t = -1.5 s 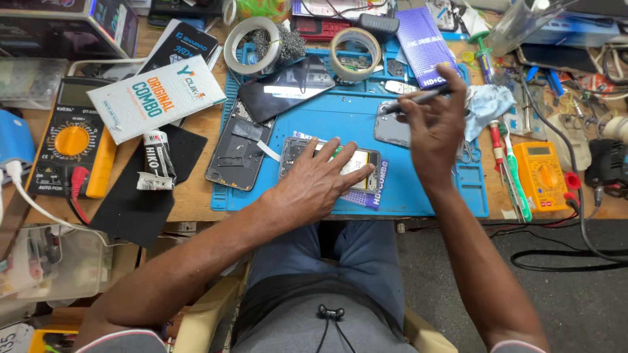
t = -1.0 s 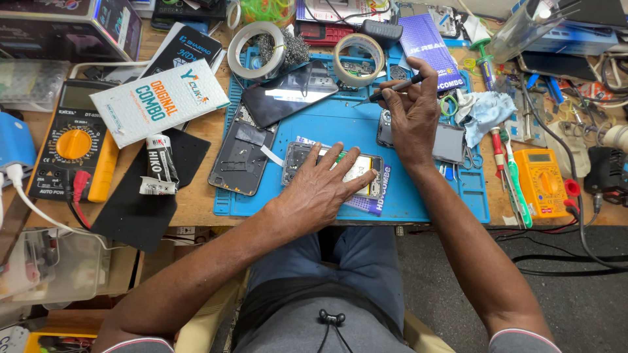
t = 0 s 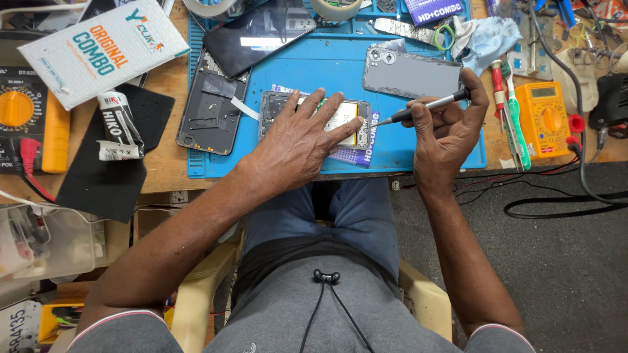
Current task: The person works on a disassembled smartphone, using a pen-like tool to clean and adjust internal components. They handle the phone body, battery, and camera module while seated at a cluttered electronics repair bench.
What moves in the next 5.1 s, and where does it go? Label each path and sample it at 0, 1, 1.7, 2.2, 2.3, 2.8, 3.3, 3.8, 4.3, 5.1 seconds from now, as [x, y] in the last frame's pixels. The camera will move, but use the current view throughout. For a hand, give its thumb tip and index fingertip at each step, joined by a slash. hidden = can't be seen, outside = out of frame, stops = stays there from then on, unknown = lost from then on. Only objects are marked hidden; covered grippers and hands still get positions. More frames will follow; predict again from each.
black and silver precision screwdriver: [426, 107] [420, 109] [381, 108] [384, 112] [393, 103] [388, 102] [393, 107] [409, 19] [384, 10] [427, 67]
right hand: [413, 105]/[462, 79] [407, 107]/[454, 82] [363, 118]/[379, 77] [369, 116]/[392, 73] [369, 117]/[391, 74] [370, 112]/[396, 69] [376, 117]/[394, 72] [394, 24]/outside [372, 15]/outside [416, 64]/[461, 25]

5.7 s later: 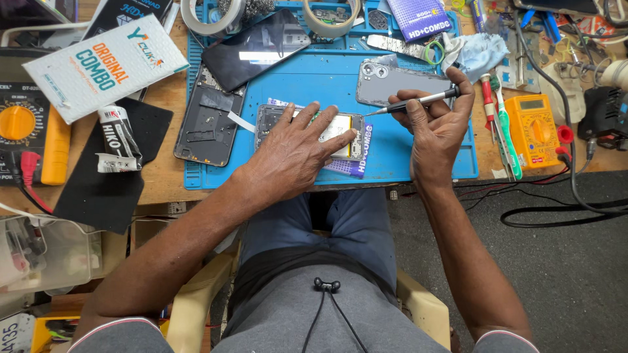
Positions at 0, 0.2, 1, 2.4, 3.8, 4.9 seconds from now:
black and silver precision screwdriver: [414, 102] [414, 102] [407, 101] [380, 100] [401, 68] [403, 102]
right hand: [410, 100]/[449, 70] [408, 101]/[447, 71] [395, 102]/[429, 70] [365, 108]/[379, 65] [385, 73]/[425, 31] [391, 103]/[437, 70]

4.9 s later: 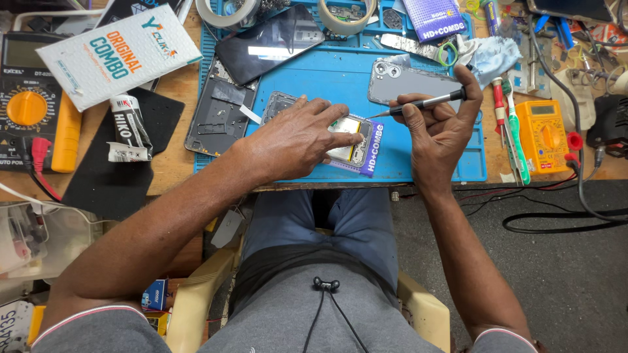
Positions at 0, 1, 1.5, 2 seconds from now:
black and silver precision screwdriver: [420, 105] [390, 99] stops
right hand: [408, 105]/[457, 74] [372, 105]/[399, 63] [372, 103]/[390, 61] [373, 105]/[388, 61]

